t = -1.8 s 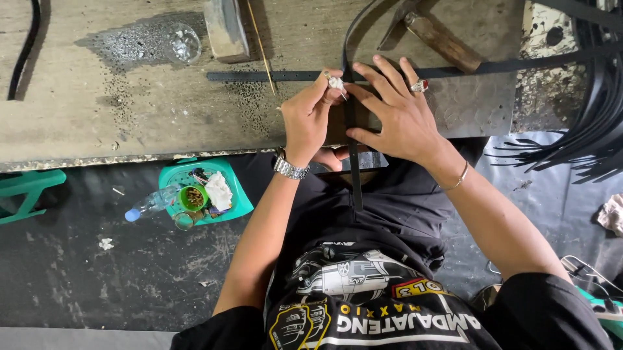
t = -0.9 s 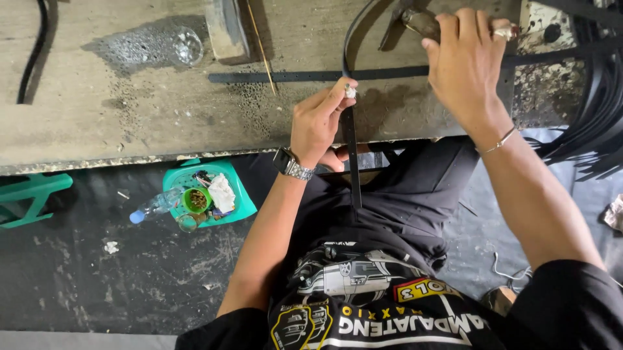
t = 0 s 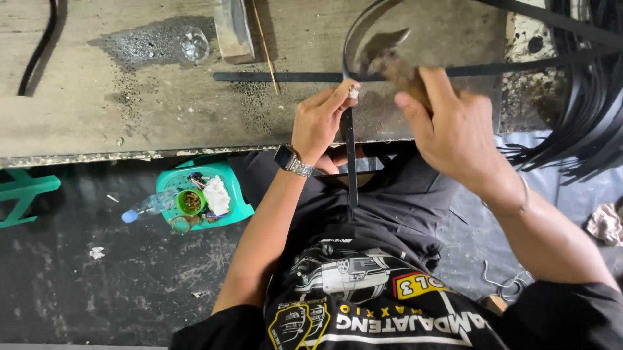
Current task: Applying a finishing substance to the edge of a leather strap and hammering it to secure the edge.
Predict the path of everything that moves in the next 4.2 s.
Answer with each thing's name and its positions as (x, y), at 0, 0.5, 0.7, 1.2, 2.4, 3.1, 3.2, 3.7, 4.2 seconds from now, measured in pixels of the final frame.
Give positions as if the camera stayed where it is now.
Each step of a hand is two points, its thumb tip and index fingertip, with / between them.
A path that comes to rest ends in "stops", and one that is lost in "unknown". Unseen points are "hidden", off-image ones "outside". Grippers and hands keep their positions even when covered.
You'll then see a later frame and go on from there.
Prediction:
wooden-handled hammer: (401, 75) (421, 38) (421, 38) (421, 38) (421, 38) (421, 38) (421, 38) (421, 36) (392, 83)
thin metal punch with white wrapping: (353, 92) (352, 89) (335, 80) (322, 73) (334, 76) (341, 80) (345, 82) (350, 84) (350, 84)
left hand: (349, 96)/(356, 82) (347, 94)/(356, 80) (329, 77)/(336, 66) (318, 74)/(325, 64) (333, 79)/(337, 68) (339, 85)/(341, 65) (340, 88)/(345, 68) (341, 90)/(354, 74) (350, 91)/(355, 68)
right hand: (402, 100)/(419, 86) (362, 96)/(356, 66) (349, 108)/(342, 69) (348, 116)/(343, 87) (340, 126)/(341, 75) (341, 125)/(342, 77) (341, 125)/(343, 80) (420, 54)/(434, 37) (390, 107)/(399, 82)

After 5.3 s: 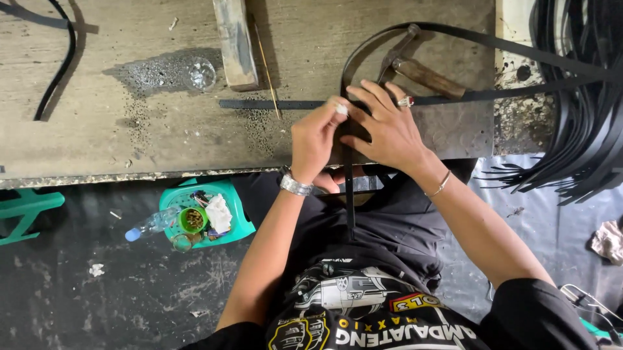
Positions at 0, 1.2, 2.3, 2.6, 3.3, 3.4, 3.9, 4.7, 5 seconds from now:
wooden-handled hammer: (419, 73) (419, 73) (419, 73) (419, 73) (419, 73) (419, 73) (419, 66) (403, 110) (407, 82)
thin metal punch with white wrapping: (342, 111) (320, 102) (331, 98) (333, 100) (341, 104) (342, 104) (345, 105) stops
left hand: (344, 112)/(347, 101) (318, 102)/(321, 92) (330, 99)/(334, 93) (329, 104)/(331, 98) (336, 110)/(343, 93) (337, 111)/(344, 93) (339, 111)/(349, 96) stops
right hand: (337, 137)/(342, 103) (346, 128)/(342, 93) (341, 136)/(338, 95) (342, 136)/(337, 93) (342, 136)/(345, 102) (343, 136)/(343, 99) (415, 77)/(435, 64) (397, 139)/(415, 115) (411, 98)/(423, 81)

